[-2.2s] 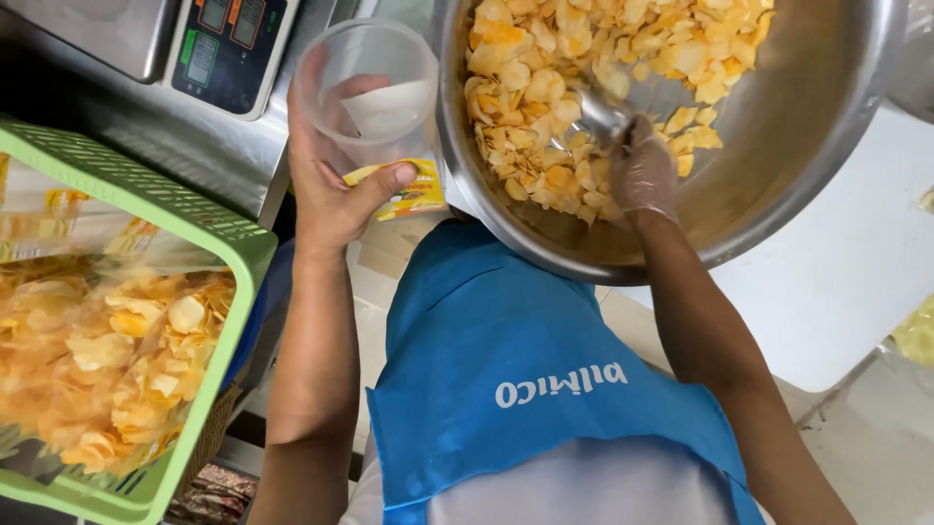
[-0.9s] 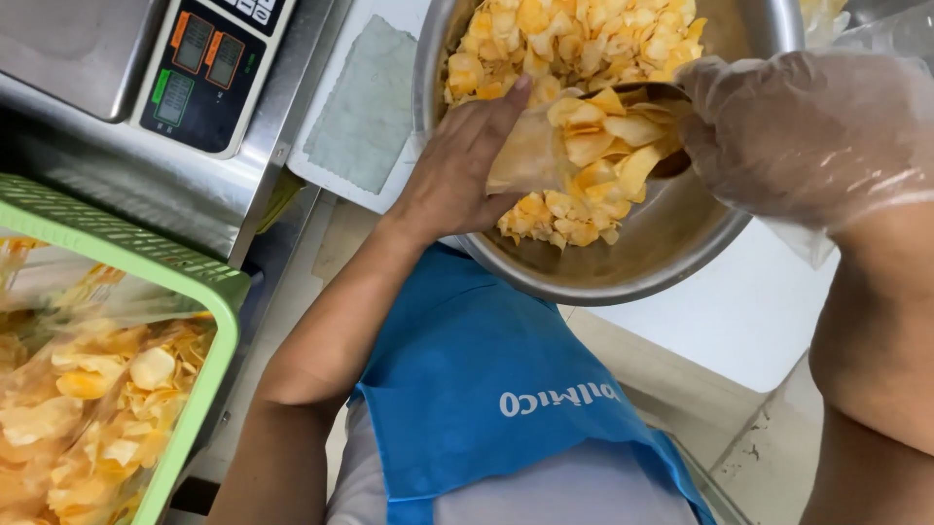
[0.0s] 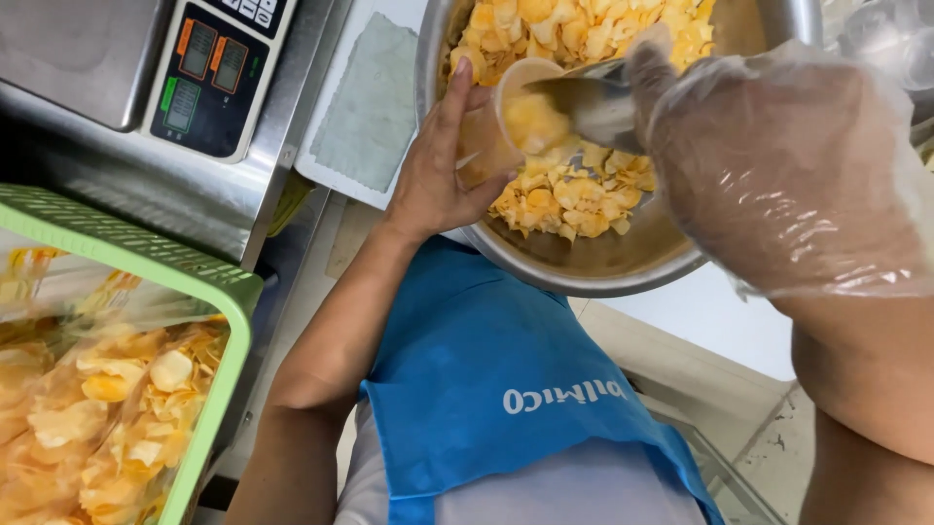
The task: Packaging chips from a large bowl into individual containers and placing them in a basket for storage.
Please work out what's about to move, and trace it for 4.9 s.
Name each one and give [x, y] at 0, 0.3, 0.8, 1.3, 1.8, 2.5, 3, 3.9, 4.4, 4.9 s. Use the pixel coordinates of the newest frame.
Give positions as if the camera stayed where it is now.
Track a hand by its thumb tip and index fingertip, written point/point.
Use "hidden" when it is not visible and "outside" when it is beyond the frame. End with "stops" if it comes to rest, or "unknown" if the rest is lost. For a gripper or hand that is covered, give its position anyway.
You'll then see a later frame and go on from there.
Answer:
metal scoop: [595, 105] [647, 53] [568, 139] [546, 172] [529, 215] [652, 124] [578, 75] [606, 45] [634, 31] [554, 42]
clear plastic funnel cup: [522, 114] [468, 104] [447, 99] [457, 98] [471, 98] [514, 127] [495, 104] [510, 120] [530, 106] [491, 125]
clear bag with yellow label: [479, 143] [425, 147] [411, 147] [419, 144] [429, 143] [473, 148] [454, 143] [462, 162] [460, 166] [451, 164]
left hand: [520, 172]/[461, 76] [468, 157]/[372, 71] [463, 156]/[359, 62] [468, 152]/[368, 57] [469, 150]/[384, 55] [503, 174]/[455, 68] [499, 163]/[419, 56] [503, 175]/[438, 80] [501, 180]/[428, 90] [494, 197]/[419, 106]
right hand: [646, 73]/[722, 126] [725, 88]/[723, 35] [601, 166]/[598, 156] [578, 187]/[578, 175] [552, 226]/[540, 210] [715, 132]/[696, 71] [563, 191]/[641, 50] [546, 131]/[584, 55] [584, 103]/[596, 95] [547, 123]/[543, 111]

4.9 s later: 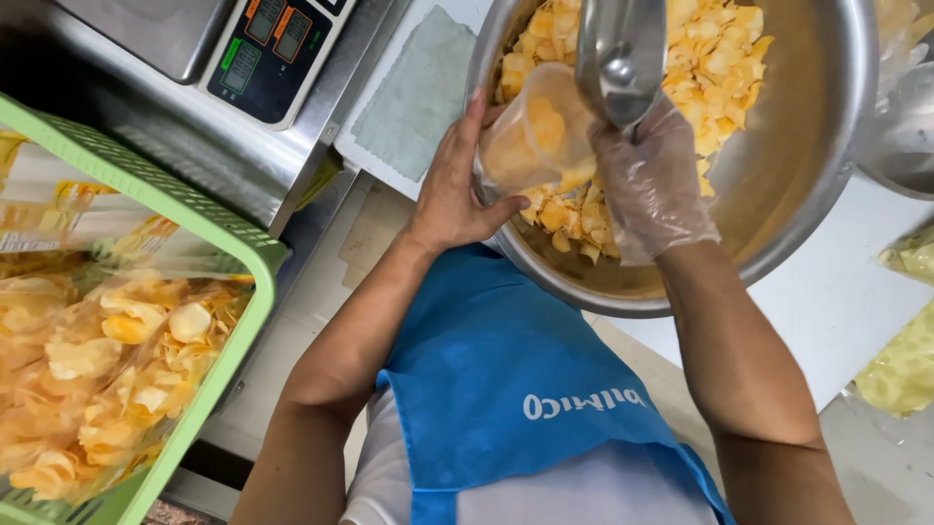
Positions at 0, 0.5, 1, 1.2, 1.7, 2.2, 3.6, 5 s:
metal scoop: [622, 55] [597, 58] [588, 69] [680, 65] [592, 136] [539, 151] [757, 68] [649, 25]
clear plastic funnel cup: [543, 128] [521, 131] [526, 130] [512, 127] [480, 111] [475, 101] [624, 93] [562, 89]
clear bag with yellow label: [496, 160] [473, 160] [473, 147] [455, 146] [447, 139] [439, 132] [549, 119] [479, 123]
left hand: [532, 200]/[477, 99] [504, 181]/[446, 104] [506, 165]/[444, 93] [490, 166]/[435, 93] [485, 153]/[443, 91] [479, 143]/[431, 84] [558, 160]/[535, 59] [501, 170]/[448, 80]
right hand: [599, 134]/[599, 121] [578, 122]/[580, 133] [583, 137]/[572, 126] [645, 126]/[658, 86] [596, 159]/[601, 167] [553, 167]/[553, 160] [871, 63]/[874, 48] [612, 102]/[597, 102]

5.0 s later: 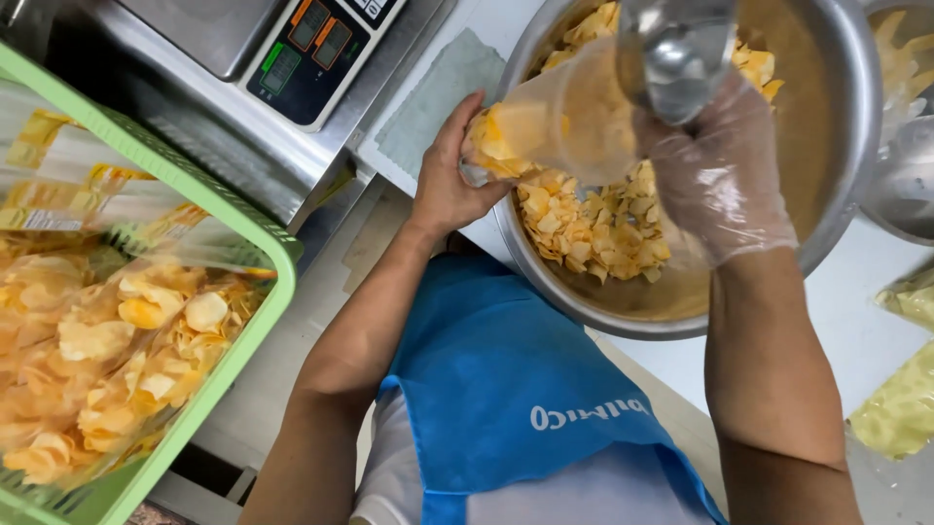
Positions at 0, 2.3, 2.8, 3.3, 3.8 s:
metal scoop: [677, 55] hidden [779, 310] [656, 186] [586, 209]
clear plastic funnel cup: [591, 109] [794, 242] hidden hidden hidden
clear bag with yellow label: [504, 139] outside hidden hidden hidden
left hand: [521, 185]/[477, 96] outside unknown
right hand: [638, 125]/[624, 123] [812, 271]/[828, 301] [741, 320]/[737, 324] [693, 230]/[709, 218] [610, 230]/[603, 229]

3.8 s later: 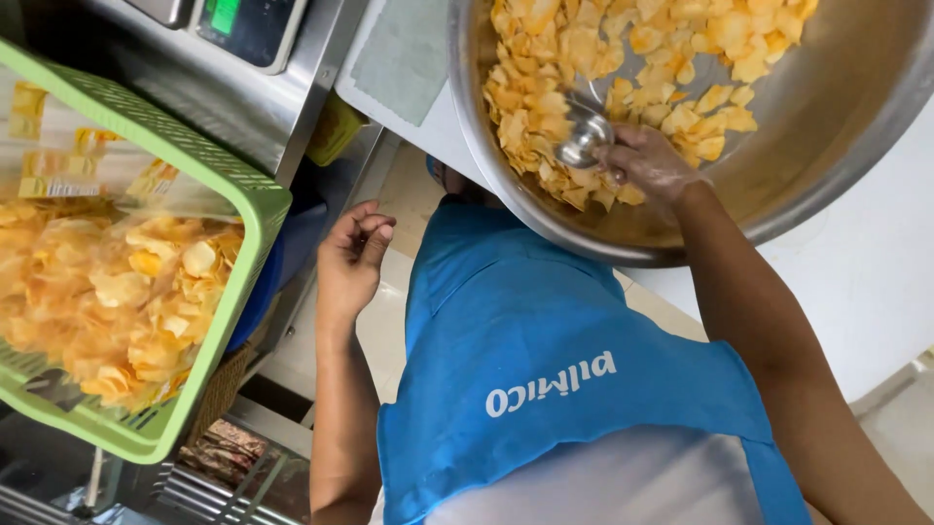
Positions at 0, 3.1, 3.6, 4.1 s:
metal scoop: [578, 134] outside outside [560, 32]
right hand: [605, 156]/[599, 155] [688, 57]/[685, 56] [596, 45]/[590, 48] [607, 85]/[604, 91]

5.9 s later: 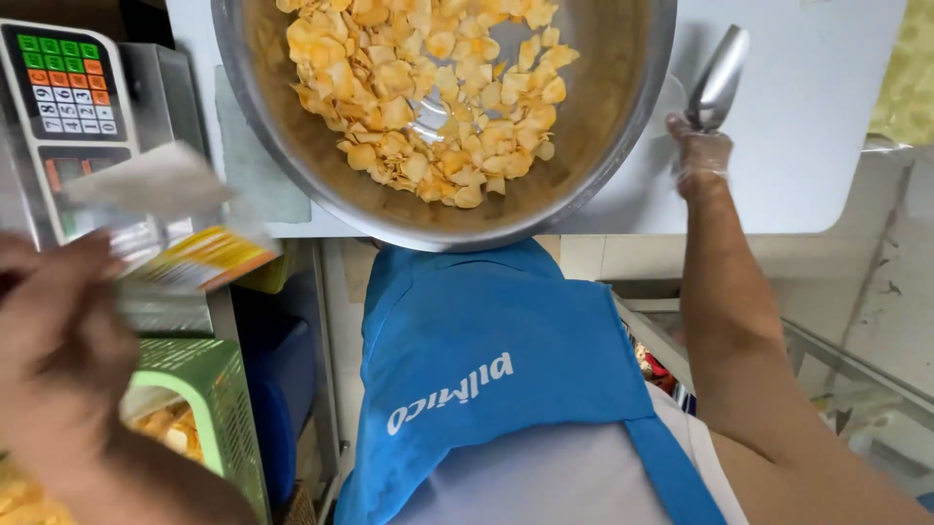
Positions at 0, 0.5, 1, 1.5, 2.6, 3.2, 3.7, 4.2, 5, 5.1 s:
metal scoop: [718, 80] outside [414, 24] [381, 66] outside [385, 3] [387, 3] outside [442, 129] [431, 137]
clear plastic funnel cup: [664, 124] outside [436, 131] [404, 167] [241, 139] [323, 91] [335, 90] [300, 59] [246, 111] [249, 115]
clear bag with yellow label: [178, 226] [401, 164] [407, 211] [405, 225] [280, 195] [334, 131] [346, 128] [315, 126] [262, 171] [268, 177]
left hand: [69, 269]/[114, 239] [399, 171]/[400, 158] [400, 168]/[398, 172] [432, 227]/[389, 120] [301, 179]/[161, 108] [385, 132]/[227, 51] [393, 123]/[246, 40] [354, 108]/[179, 33] [312, 150]/[137, 107] [313, 152]/[139, 106]
right hand: [669, 114]/[681, 120] outside [443, 109]/[441, 98] [398, 165]/[394, 116] outside outside outside outside [469, 116]/[466, 116] [458, 137]/[452, 126]

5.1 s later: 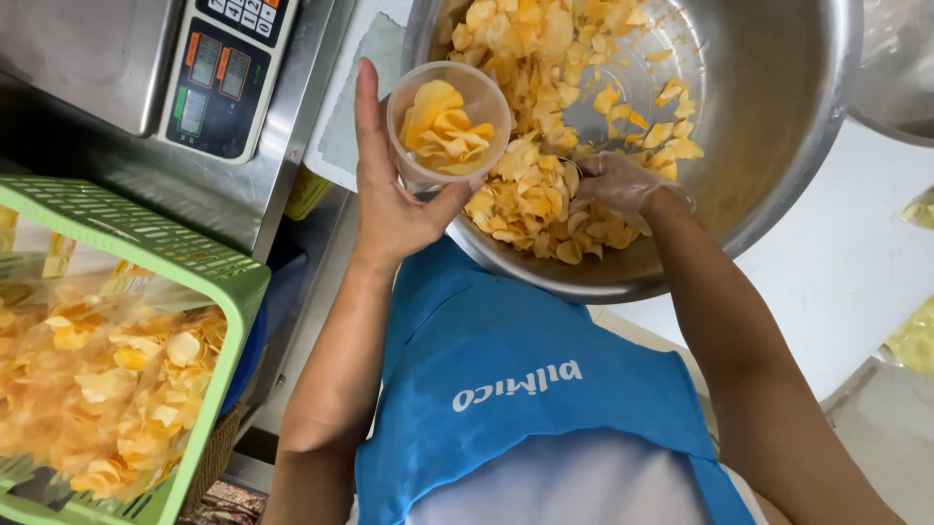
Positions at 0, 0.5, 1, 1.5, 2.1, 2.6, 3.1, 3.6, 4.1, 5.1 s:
metal scoop: [547, 182] [681, 121] [677, 74] [695, 77] [553, 208] [565, 186] [636, 149] [659, 88] [700, 119] [498, 43]
clear plastic funnel cup: [448, 124] [486, 135] [541, 100] [484, 121] [409, 166] [413, 152] [477, 147] [529, 100] [552, 113] [479, 157]
clear bag with yellow label: [426, 178] [451, 167] [503, 137] [448, 161] [389, 213] [388, 201] [449, 180] hidden hidden [440, 186]
left hand: [478, 177]/[363, 74] [502, 180]/[410, 78] [543, 146]/[478, 35] [493, 181]/[401, 75] [445, 195]/[316, 129] [450, 187]/[324, 117] [479, 176]/[419, 103] [512, 152]/[476, 44] [552, 162]/[507, 40] [480, 197]/[422, 80]
right hand: [574, 197]/[568, 181] [758, 157]/[727, 97] [765, 77]/[757, 102] [748, 115]/[762, 94] [583, 218]/[575, 207] [590, 205]/[571, 190] [710, 157]/[694, 137] [747, 84]/[728, 76] [815, 135]/[774, 121] [517, 132]/[512, 110]

